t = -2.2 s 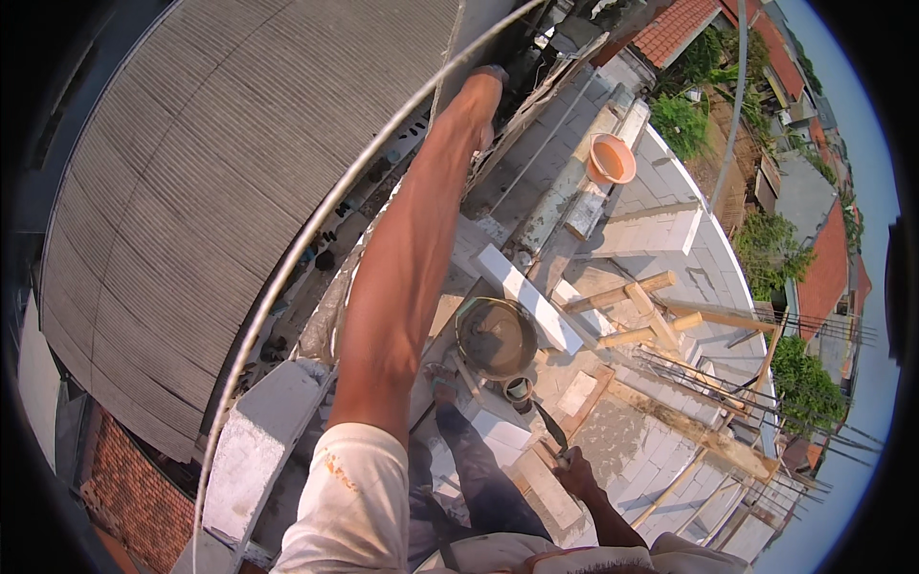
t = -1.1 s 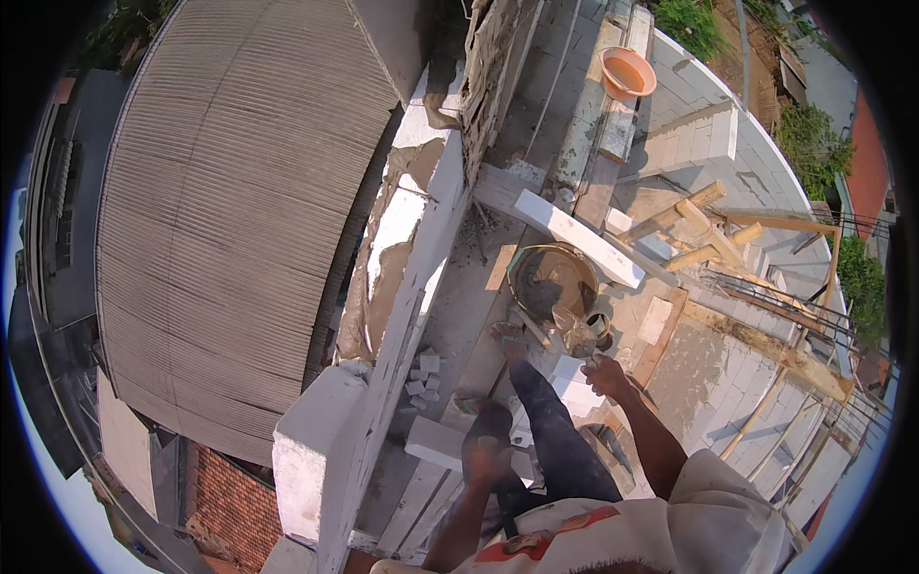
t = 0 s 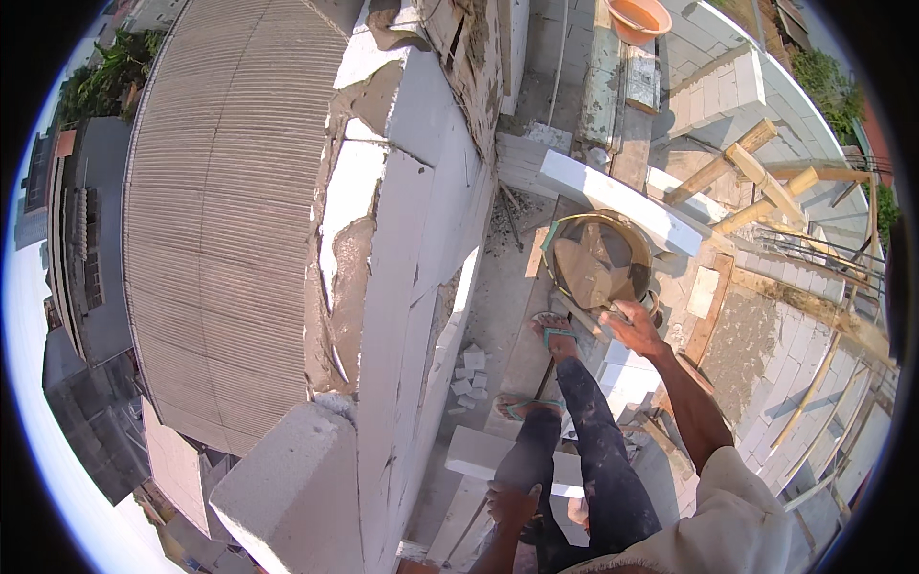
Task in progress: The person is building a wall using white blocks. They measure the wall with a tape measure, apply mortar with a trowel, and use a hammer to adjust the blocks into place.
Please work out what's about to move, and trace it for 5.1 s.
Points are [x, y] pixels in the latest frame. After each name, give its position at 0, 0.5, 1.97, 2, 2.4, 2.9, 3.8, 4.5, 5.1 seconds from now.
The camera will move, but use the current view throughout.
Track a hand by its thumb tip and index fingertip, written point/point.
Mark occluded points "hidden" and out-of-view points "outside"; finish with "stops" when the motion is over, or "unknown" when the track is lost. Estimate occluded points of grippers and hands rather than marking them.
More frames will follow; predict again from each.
wooden-handled mortar trowel: [589, 281] [425, 44] [620, 267] [616, 265] [597, 283] [468, 342] [365, 541] [605, 301] [605, 301]
large white block: [620, 204] [620, 204] [620, 204] [620, 204] [620, 204] [620, 204] [620, 204] [620, 204] [603, 190]
left hand: [538, 486]/[483, 485] [538, 479]/[485, 478] [527, 491]/[475, 484] [526, 492]/[474, 484] [523, 493]/[472, 484] [529, 479]/[479, 475] [523, 480]/[478, 471] [521, 490]/[469, 481] [511, 495]/[457, 492]
right hand: [605, 316]/[608, 317] [486, 154]/[497, 124] [616, 286]/[622, 286] [613, 284]/[619, 284] [605, 301]/[611, 292] [545, 401]/[544, 379] [467, 539]/[455, 517] [621, 281]/[630, 263] [649, 215]/[645, 191]

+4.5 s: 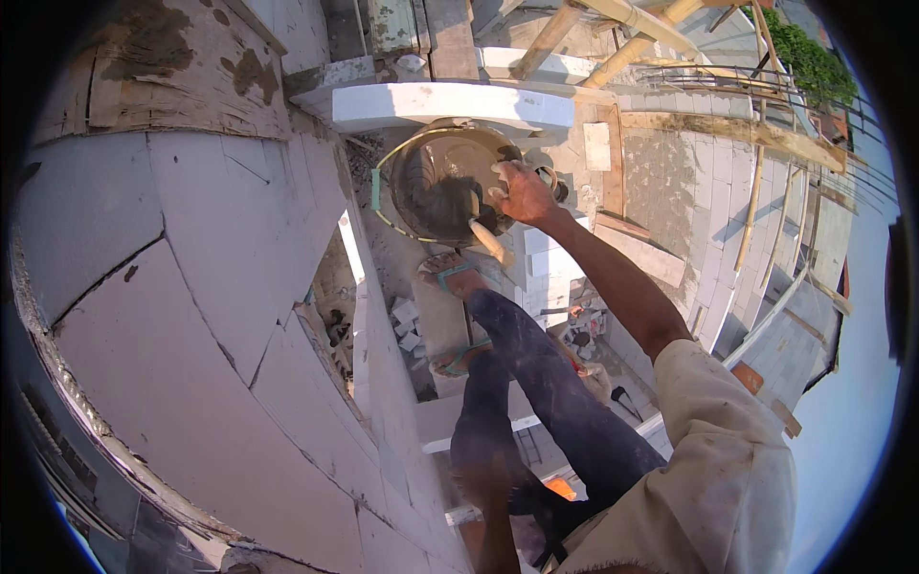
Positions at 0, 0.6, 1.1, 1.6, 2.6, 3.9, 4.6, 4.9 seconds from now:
large white block: [452, 108] [422, 99] [480, 38] outside hidden hidden hidden hidden
left hand: [500, 454]/[446, 469] [494, 462]/[443, 483] [476, 436]/[441, 441] [379, 506]/[435, 405] [710, 546]/[679, 416] outside [472, 564]/[461, 544] [436, 537]/[410, 514]
right hand: [493, 194]/[496, 168] [499, 102]/[483, 77] [572, 88]/[544, 31] [721, 385]/[732, 319] [840, 493]/[830, 393] unknown

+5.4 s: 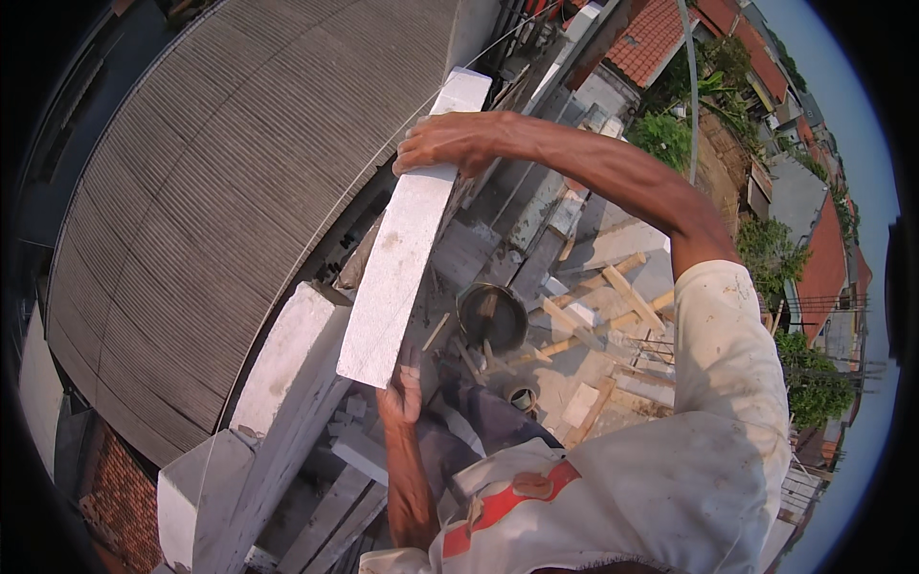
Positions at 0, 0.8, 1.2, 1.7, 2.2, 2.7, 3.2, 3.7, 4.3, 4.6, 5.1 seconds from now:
large white block: [412, 227] [416, 217] [415, 219] [413, 210] [415, 197] [424, 181] [418, 189] [414, 210] [413, 208] [415, 206] [418, 191]
left hand: [381, 363]/[386, 342] [385, 338]/[385, 319] [390, 334]/[388, 314] [386, 331]/[387, 312] [437, 342]/[405, 301] [404, 287]/[359, 236] [405, 290]/[364, 235] [412, 278]/[374, 218] [411, 257]/[376, 197] [409, 266]/[371, 204] [401, 276]/[360, 209]
right hand: [460, 166]/[400, 171] [474, 148]/[415, 140] [475, 143]/[415, 139] [465, 155]/[409, 152] [455, 163]/[408, 160] [482, 85]/[469, 65] [477, 105]/[465, 73] [446, 193]/[391, 191] [450, 178]/[392, 175] [452, 184]/[390, 180] [446, 173]/[400, 163]

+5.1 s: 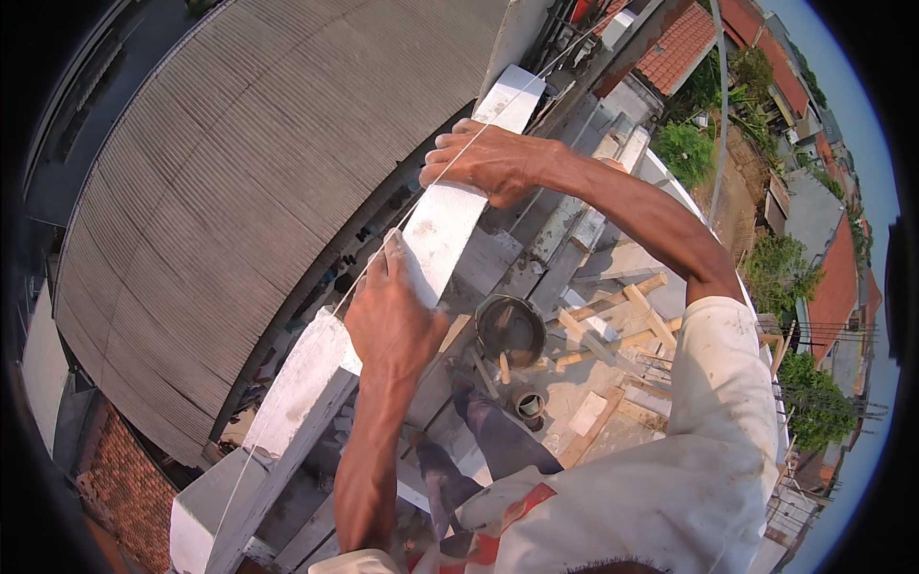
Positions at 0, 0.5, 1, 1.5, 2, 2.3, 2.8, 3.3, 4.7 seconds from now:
large white block: [448, 215] [465, 178] [426, 149] [418, 157] [418, 162] [418, 163] [413, 183] [427, 178] [438, 192]
left hand: [427, 307]/[386, 235] [429, 281]/[383, 205] [400, 254]/[379, 192] [376, 248]/[355, 173] [376, 261]/[344, 182] [378, 255]/[348, 197] [387, 252]/[364, 179] [395, 248]/[372, 177] [397, 276]/[364, 210]
right hand: [478, 194]/[429, 182] [517, 149]/[443, 122] [519, 106]/[437, 75] [497, 115]/[422, 93] [468, 134]/[400, 118] [468, 148]/[405, 119] [499, 133]/[430, 103] [501, 138]/[451, 114] [486, 163]/[431, 134]

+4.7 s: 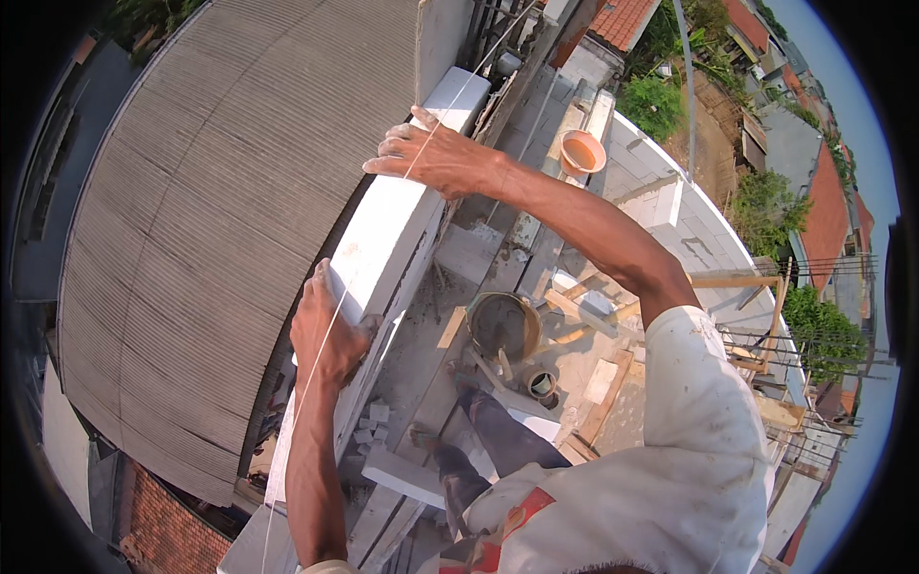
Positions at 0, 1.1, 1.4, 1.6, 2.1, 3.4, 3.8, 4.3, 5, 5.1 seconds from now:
wooden-handled claw hammer: [487, 372] [487, 372] [487, 372] [487, 372] [487, 372] [481, 377] [467, 405] [522, 385] [510, 318] [529, 262]
left hand: [369, 318]/[321, 259] [366, 329]/[319, 265] [373, 325]/[323, 262] [379, 342]/[313, 291] [361, 385]/[295, 333] [332, 393]/[255, 358] [332, 386]/[277, 346] [348, 370]/[294, 330] [379, 332]/[327, 281] [391, 302]/[350, 246]
right hand: [439, 176]/[374, 161] [433, 178]/[377, 163] [437, 181]/[378, 161] [462, 249]/[442, 200] [564, 467]/[562, 454] [468, 384]/[478, 373] [468, 425]/[468, 412] [524, 404]/[527, 392] [517, 355]/[520, 276] [529, 297]/[533, 220]

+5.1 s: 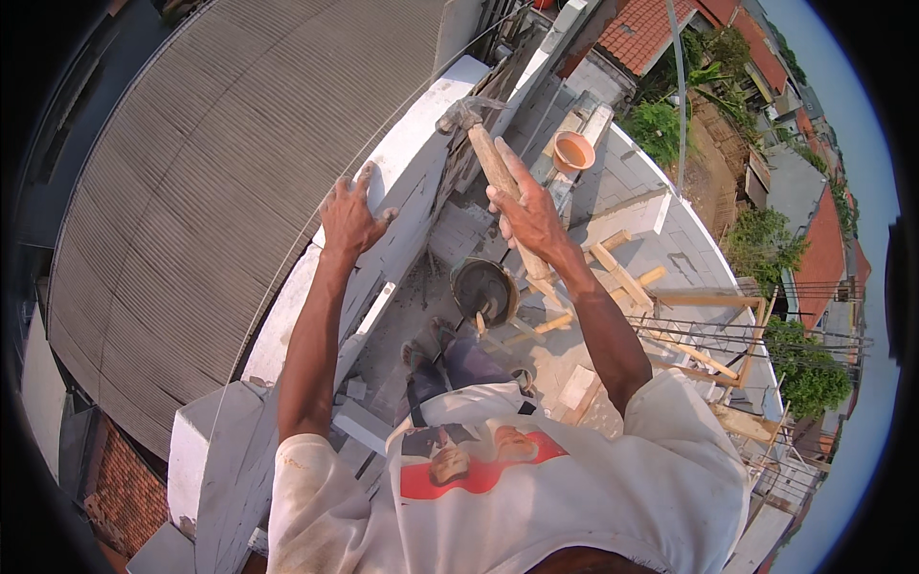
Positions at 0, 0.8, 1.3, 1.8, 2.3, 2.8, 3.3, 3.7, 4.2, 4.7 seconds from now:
wooden-handled claw hammer: [498, 175] [510, 93] [503, 65] [496, 88] [475, 97] [499, 98] [468, 146] [481, 191] [412, 310] [395, 307]
left hand: [391, 215]/[368, 165] [398, 187]/[407, 137] [390, 192]/[401, 141] [389, 192]/[398, 140] [379, 202]/[386, 149] [401, 184]/[405, 136] [349, 269]/[312, 238] [357, 271]/[318, 233] [346, 270]/[312, 234] [346, 267]/[312, 230]
right hand: [495, 193]/[503, 144] [509, 100]/[510, 64] [501, 82]/[503, 42] [500, 100]/[495, 62] [482, 112]/[477, 74] [501, 114]/[499, 74] [472, 170]/[465, 127] [478, 214]/[483, 181] [404, 301]/[403, 308] [388, 295]/[387, 303]

